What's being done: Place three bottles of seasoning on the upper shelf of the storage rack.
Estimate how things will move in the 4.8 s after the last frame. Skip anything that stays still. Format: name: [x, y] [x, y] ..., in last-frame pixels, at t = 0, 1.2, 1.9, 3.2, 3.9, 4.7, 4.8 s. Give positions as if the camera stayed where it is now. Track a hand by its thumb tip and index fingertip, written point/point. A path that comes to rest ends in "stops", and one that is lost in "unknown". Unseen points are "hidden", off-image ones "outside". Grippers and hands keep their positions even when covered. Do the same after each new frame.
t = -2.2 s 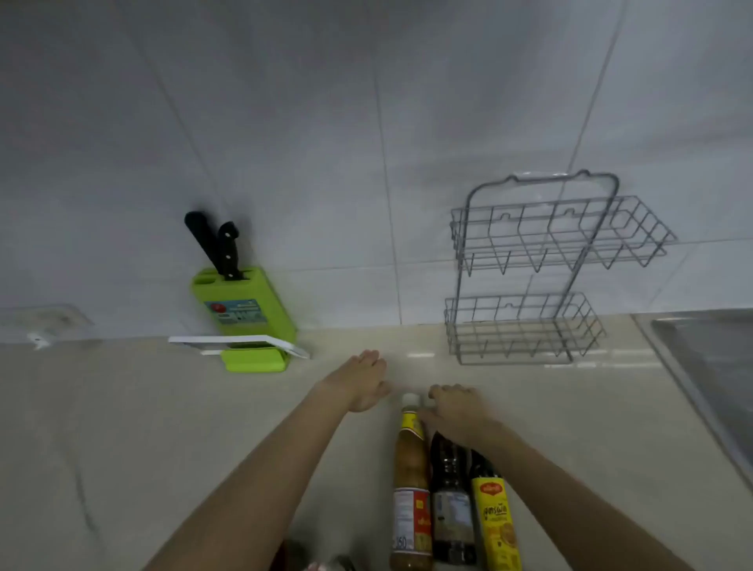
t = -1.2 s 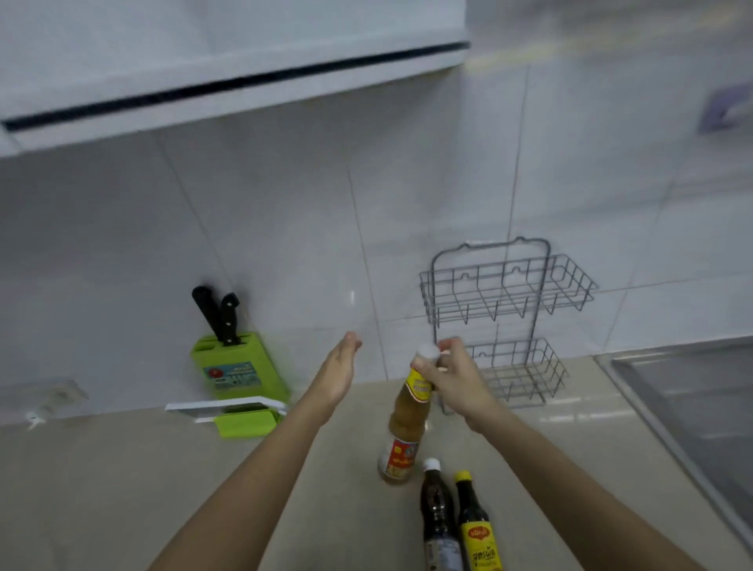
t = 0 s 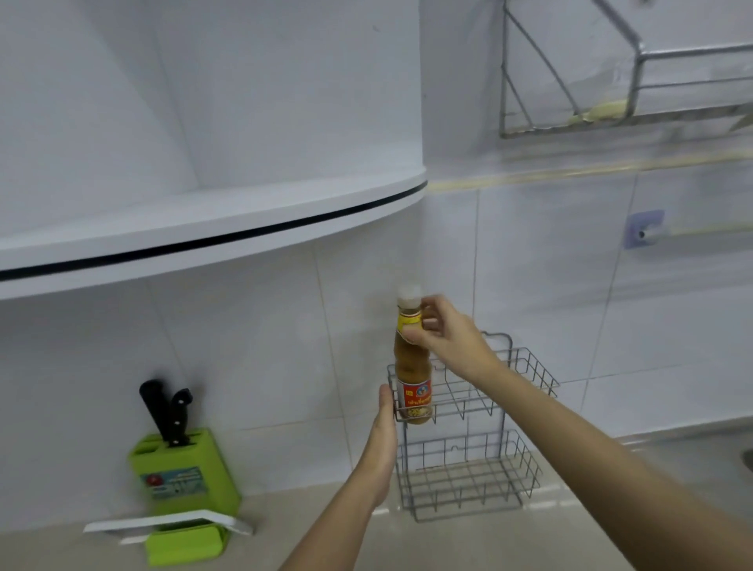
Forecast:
dark fish sauce bottle with white cap: hidden outside outside [454, 342] [448, 365] stops
Maggi sauce bottle with yellow cap and label: hidden outside outside [493, 337] [482, 364] stops
left hand: [386, 386]/[398, 385] outside outside [465, 276]/[458, 276] [456, 309]/[450, 306] [433, 399]/[430, 411] [389, 460]/[385, 474]
right hand: [405, 330]/[417, 308] outside outside [487, 286]/[504, 282] [476, 329]/[482, 328] [502, 360]/[522, 343] [501, 380]/[515, 367]

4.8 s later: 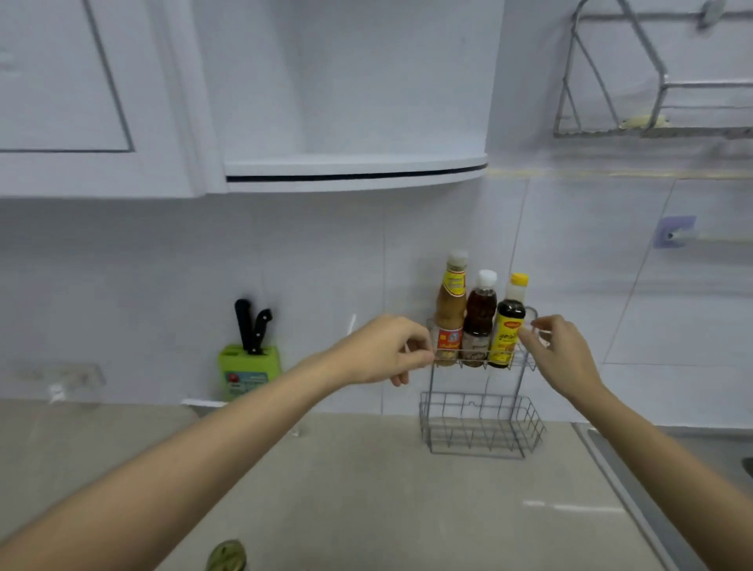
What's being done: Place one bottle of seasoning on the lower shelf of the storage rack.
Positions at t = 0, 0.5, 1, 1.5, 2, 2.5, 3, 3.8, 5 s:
red ketchup bottle with gold cap: [227, 558] [227, 558] outside outside outside outside outside [450, 432] [436, 397]
left hand: [431, 356]/[427, 365] [230, 499]/[253, 486] outside outside outside outside/[255, 541] [247, 567]/[249, 522] [394, 445]/[391, 433] [430, 440]/[435, 412]
right hand: [521, 329]/[534, 324] [314, 479]/[318, 474] outside/[226, 537] outside/[239, 563] outside/[234, 534] [212, 520]/[246, 531] [200, 527]/[250, 515] [490, 398]/[499, 407] [432, 378]/[444, 379]

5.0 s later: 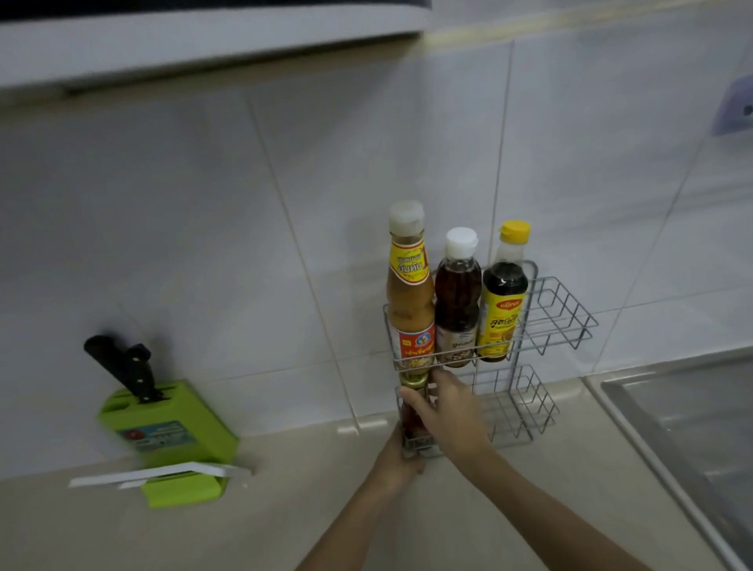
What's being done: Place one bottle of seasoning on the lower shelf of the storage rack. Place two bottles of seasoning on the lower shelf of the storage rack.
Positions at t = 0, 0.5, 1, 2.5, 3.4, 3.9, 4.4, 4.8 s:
red ketchup bottle with gold cap: [414, 414] [416, 413] [407, 440] [421, 413] stops
left hand: [417, 461]/[418, 415] [412, 474]/[414, 432] [352, 543]/[353, 511] [436, 466]/[415, 413] [429, 466]/[420, 421] outside outside outside
right hand: [405, 386]/[423, 377] [420, 418]/[433, 386] [412, 514]/[420, 470] [412, 403]/[424, 391] [414, 419]/[433, 384] [395, 563]/[399, 568] outside outside

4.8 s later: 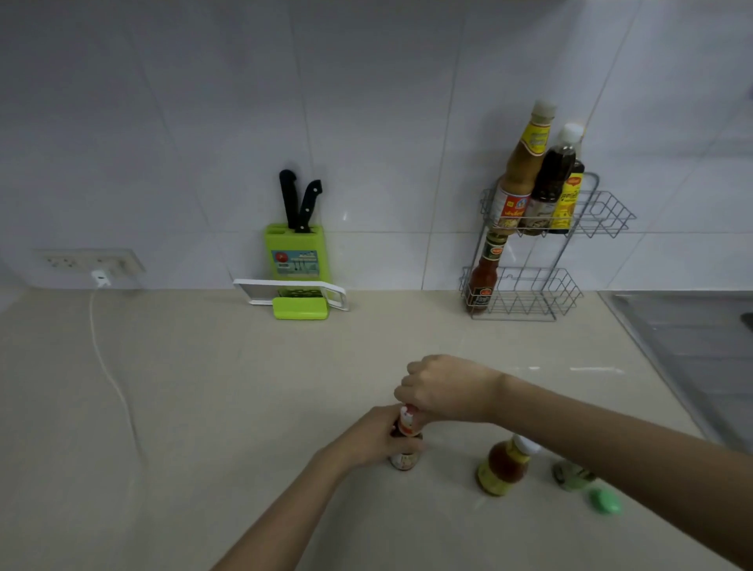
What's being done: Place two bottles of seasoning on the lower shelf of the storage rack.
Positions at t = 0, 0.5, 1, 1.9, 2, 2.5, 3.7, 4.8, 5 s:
small dark oyster sauce bottle with red-white cap: [406, 439] [407, 434] [400, 429] [523, 312] [551, 291] [547, 259] [514, 274] stops
chili sauce bottle with yellow label and white cap: [506, 464] [506, 464] [506, 464] [506, 464] hidden hidden hidden [504, 462] [501, 448]
left hand: [422, 445]/[419, 436] [424, 438]/[416, 431] [408, 432]/[406, 409] [428, 359]/[432, 359] [444, 347]/[449, 347] [463, 306]/[467, 305] [488, 303]/[471, 292] [522, 485]/[525, 454] [520, 466]/[515, 434]
right hand: [406, 415]/[410, 397] [398, 396]/[428, 401] [386, 400]/[399, 384] [569, 284]/[572, 288] [595, 275]/[595, 281] [576, 242]/[576, 244] [522, 275]/[528, 265] [525, 436]/[515, 416] [513, 406]/[515, 386]

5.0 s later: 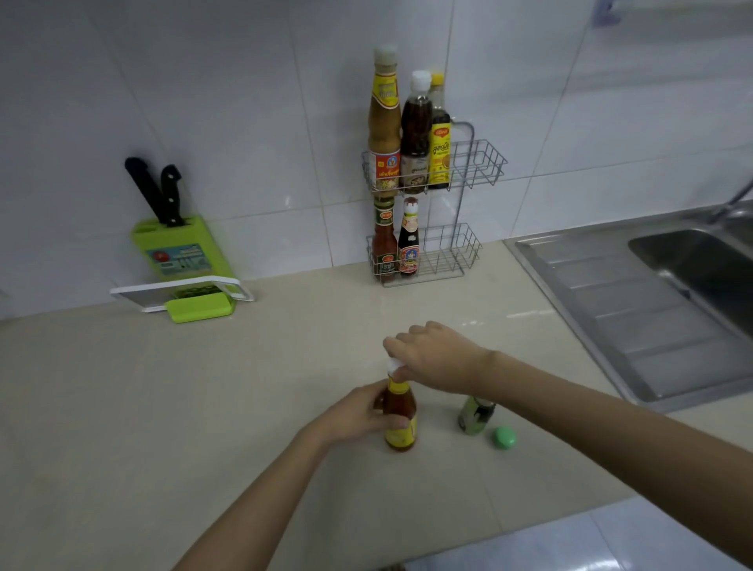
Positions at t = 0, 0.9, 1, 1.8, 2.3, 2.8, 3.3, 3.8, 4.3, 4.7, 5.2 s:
chili sauce bottle with yellow label and white cap: [399, 410] [407, 403] [407, 402] [402, 400] [399, 394] [427, 349] [481, 248] [451, 237] [430, 239] stops
left hand: [410, 423]/[408, 393] [424, 411]/[410, 388] [425, 408]/[409, 386] [412, 410]/[412, 384] [406, 414]/[398, 384] [407, 371]/[407, 361] [372, 298]/[377, 298] [370, 258]/[375, 259] [374, 252]/[376, 253] [376, 249]/[377, 251] [392, 304]/[398, 294]
right hand: [390, 369]/[394, 349] [407, 361]/[414, 349] [404, 356]/[417, 343] [399, 361]/[415, 352] [398, 342]/[434, 351] [446, 291]/[451, 306] [520, 223]/[517, 238] [474, 203]/[474, 209] [431, 209]/[432, 209] [429, 206]/[430, 206] [481, 272]/[480, 276]

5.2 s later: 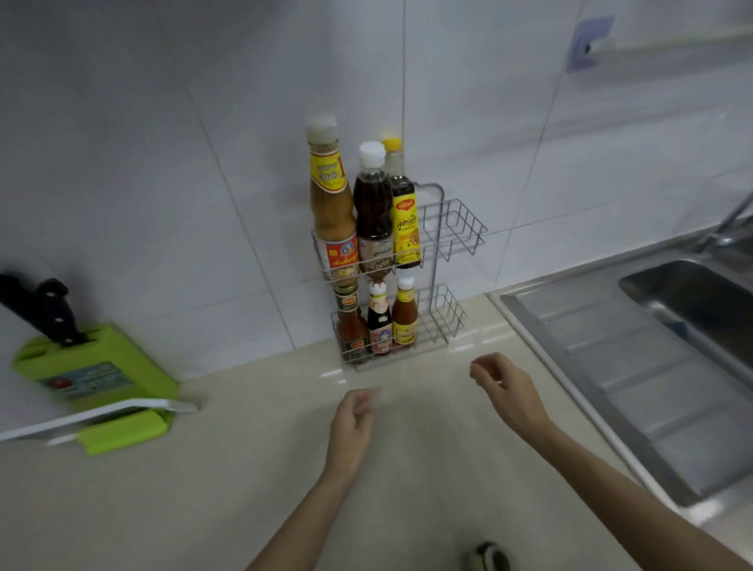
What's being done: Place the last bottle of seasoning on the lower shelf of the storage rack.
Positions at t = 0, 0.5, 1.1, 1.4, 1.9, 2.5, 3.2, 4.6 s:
small dark bottle with green label: [489, 559] [474, 559] outside outside outside [422, 570] [421, 565] [442, 309]
green bottle cap: outside outside outside outside [450, 551] [439, 523] hidden [456, 287]
left hand: [368, 416]/[375, 401] outside/[496, 550] outside outside outside outside/[442, 569] [428, 536]/outside [313, 367]/[329, 372]
right hand: [473, 370]/[473, 372] outside outside/[511, 560] outside/[482, 555] outside/[462, 535] [440, 542]/[427, 503] [412, 499]/[436, 502] [442, 289]/[455, 284]

